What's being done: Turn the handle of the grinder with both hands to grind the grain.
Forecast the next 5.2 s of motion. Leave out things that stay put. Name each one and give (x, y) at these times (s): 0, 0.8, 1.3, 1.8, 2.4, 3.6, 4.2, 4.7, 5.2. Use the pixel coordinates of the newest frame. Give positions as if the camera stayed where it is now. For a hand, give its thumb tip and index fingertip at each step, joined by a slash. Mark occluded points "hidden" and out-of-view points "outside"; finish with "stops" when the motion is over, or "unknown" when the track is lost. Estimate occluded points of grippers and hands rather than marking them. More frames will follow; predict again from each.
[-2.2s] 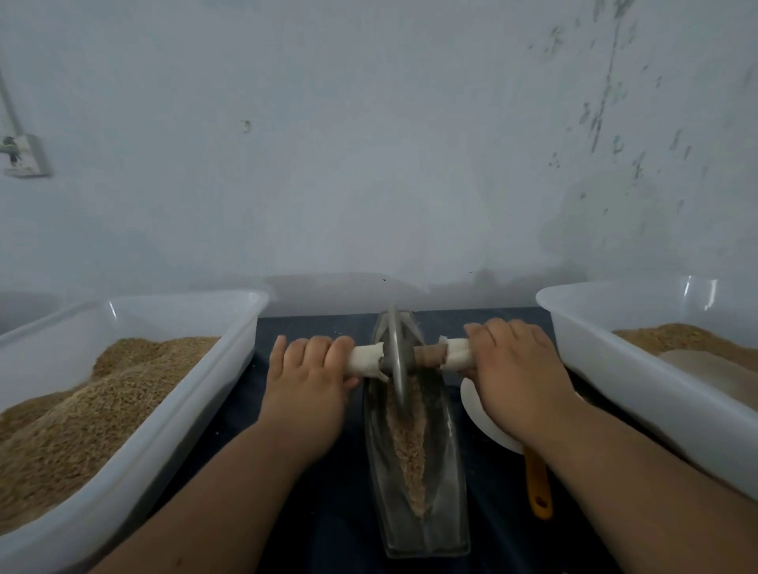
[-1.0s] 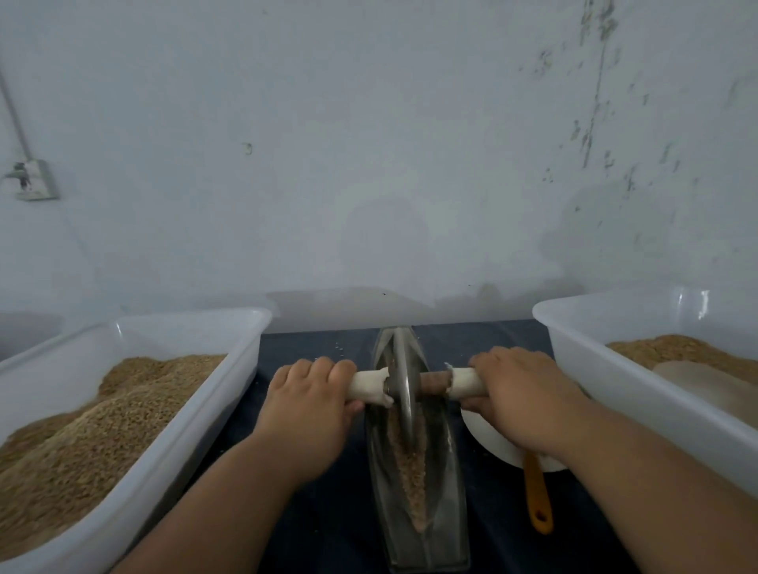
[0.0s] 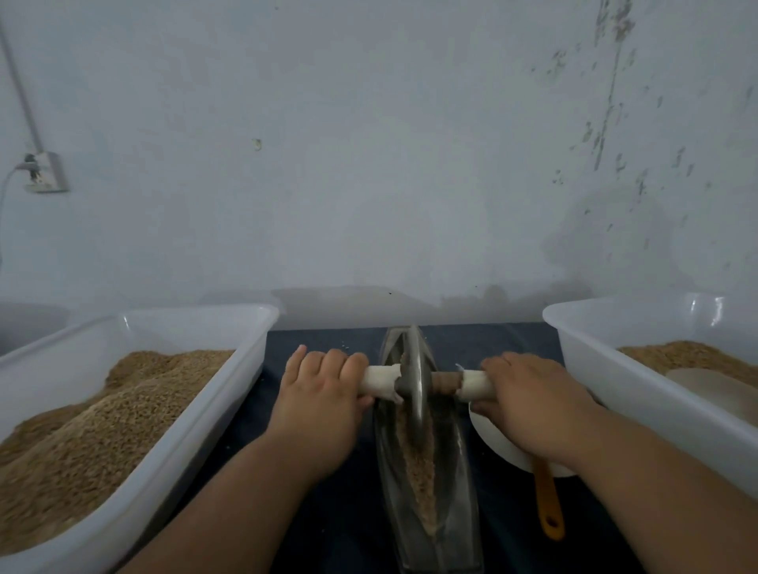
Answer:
metal grinding wheel with white handles: (416, 382) (417, 376) (425, 421) (419, 386) (429, 424) (427, 431) (412, 380) (426, 427) (408, 370)
left hand: (369, 394)/(362, 363) (371, 392)/(364, 361) (370, 429)/(360, 421) (368, 394)/(364, 372) (369, 425)/(361, 409) (366, 437)/(352, 431) (364, 400)/(355, 368) (368, 433)/(351, 430) (363, 390)/(356, 340)
right hand: (464, 403)/(481, 385) (465, 395)/(477, 368) (495, 451)/(523, 442) (467, 408)/(482, 387) (502, 453)/(530, 448) (506, 458)/(538, 451) (464, 398)/(483, 377) (504, 452)/(531, 449) (482, 382)/(488, 354)

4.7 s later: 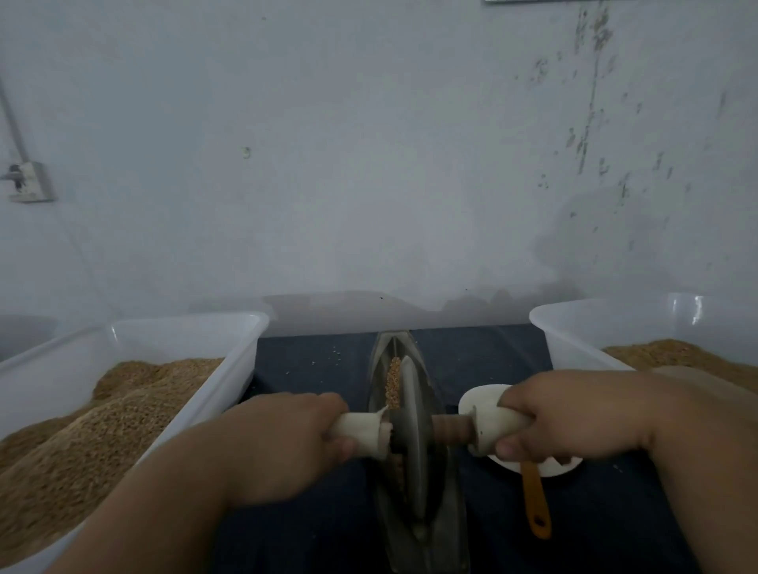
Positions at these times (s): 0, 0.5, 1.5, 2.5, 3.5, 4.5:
metal grinding wheel with white handles: (415, 431) (398, 374) (409, 375) (403, 374) (408, 394) (416, 423)
left hand: (357, 437)/(340, 435) (353, 395)/(345, 345) (349, 395)/(348, 364) (355, 395)/(349, 356) (346, 400)/(342, 380) (339, 427)/(324, 436)
right hand: (491, 453)/(517, 449) (471, 384)/(476, 357) (463, 388)/(471, 361) (461, 393)/(474, 366) (477, 410)/(464, 385) (507, 440)/(505, 428)

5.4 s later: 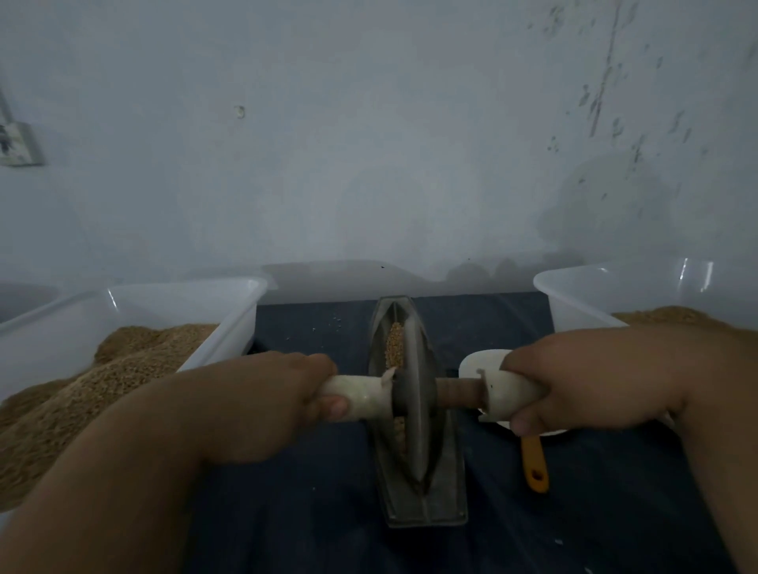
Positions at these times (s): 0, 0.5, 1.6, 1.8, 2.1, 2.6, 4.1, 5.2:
metal grinding wheel with white handles: (417, 394) (409, 338) (406, 338) (401, 350) (418, 392) (411, 344) (411, 372) (417, 384)
left hand: (345, 400)/(328, 402) (354, 358)/(337, 329) (354, 360)/(340, 326) (355, 367)/(339, 335) (361, 393)/(323, 400) (359, 363)/(343, 324) (365, 375)/(330, 381) (357, 379)/(342, 376)
right hand: (503, 428)/(516, 409) (463, 355)/(474, 333) (462, 353)/(469, 328) (454, 361)/(466, 338) (484, 431)/(495, 416) (448, 362)/(467, 341) (462, 403)/(478, 386) (479, 418)/(486, 403)

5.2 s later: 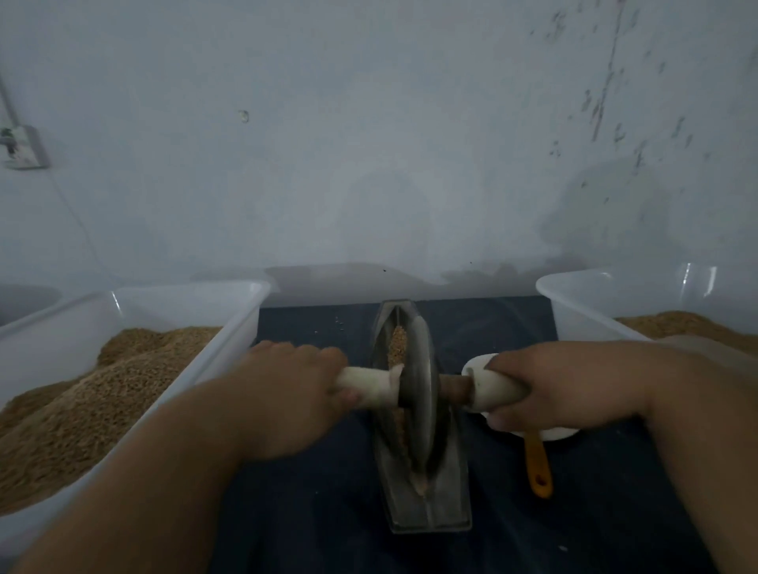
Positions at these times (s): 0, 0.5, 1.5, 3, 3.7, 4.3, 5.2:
metal grinding wheel with white handles: (420, 388) (415, 351) (409, 363) (402, 336) (408, 378) (406, 356) (400, 329)
left hand: (361, 382)/(345, 380) (347, 342)/(341, 333) (353, 374)/(343, 345) (344, 351)/(344, 325) (345, 389)/(338, 388) (347, 368)/(338, 344) (333, 347)/(322, 295)
right hand: (483, 423)/(490, 407) (476, 370)/(458, 336) (473, 377)/(447, 333) (467, 346)/(459, 313) (478, 398)/(455, 370) (465, 367)/(455, 337) (475, 340)/(472, 306)

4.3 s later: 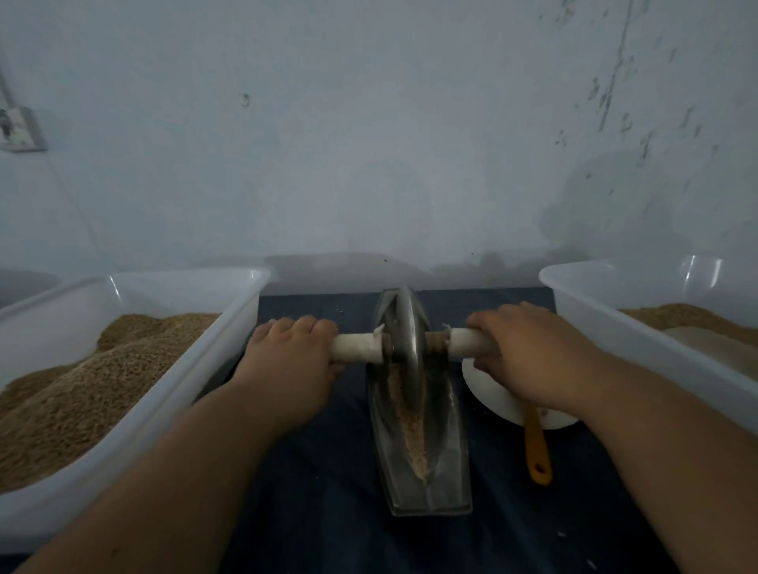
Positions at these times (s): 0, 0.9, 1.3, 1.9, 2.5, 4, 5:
metal grinding wheel with white handles: (407, 344) (401, 317) (408, 366) (407, 329) (413, 379) (412, 340) (408, 343)
left hand: (347, 355)/(339, 332) (333, 334)/(322, 282) (334, 370)/(330, 362) (350, 339)/(342, 307) (348, 392)/(321, 394) (365, 358)/(350, 316) (360, 351)/(348, 341)
right hand: (467, 356)/(457, 326) (476, 329)/(474, 295) (492, 381)/(472, 352) (477, 342)/(475, 321) (486, 403)/(500, 390) (456, 361)/(475, 336) (460, 361)/(474, 339)

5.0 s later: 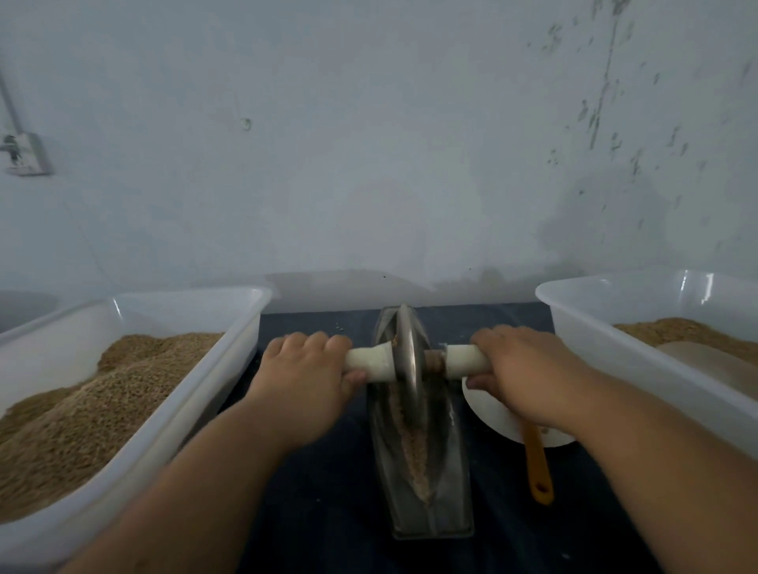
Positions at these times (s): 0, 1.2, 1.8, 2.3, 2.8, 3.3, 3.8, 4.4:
metal grinding wheel with white handles: (409, 361) (409, 344) (423, 404) (397, 351) (421, 401) (413, 351) (418, 405) (402, 354)
left hand: (360, 371)/(348, 360) (352, 374)/(347, 334) (366, 391)/(338, 404) (352, 354)/(344, 345) (359, 405)/(337, 404) (353, 370)/(343, 342) (358, 414)/(333, 412) (353, 382)/(338, 355)
right hand: (460, 379)/(473, 357) (471, 356)/(474, 329) (502, 434)/(533, 422) (463, 353)/(465, 316) (494, 430)/(515, 416) (461, 367)/(472, 339) (497, 424)/(528, 418) (458, 364)/(467, 337)

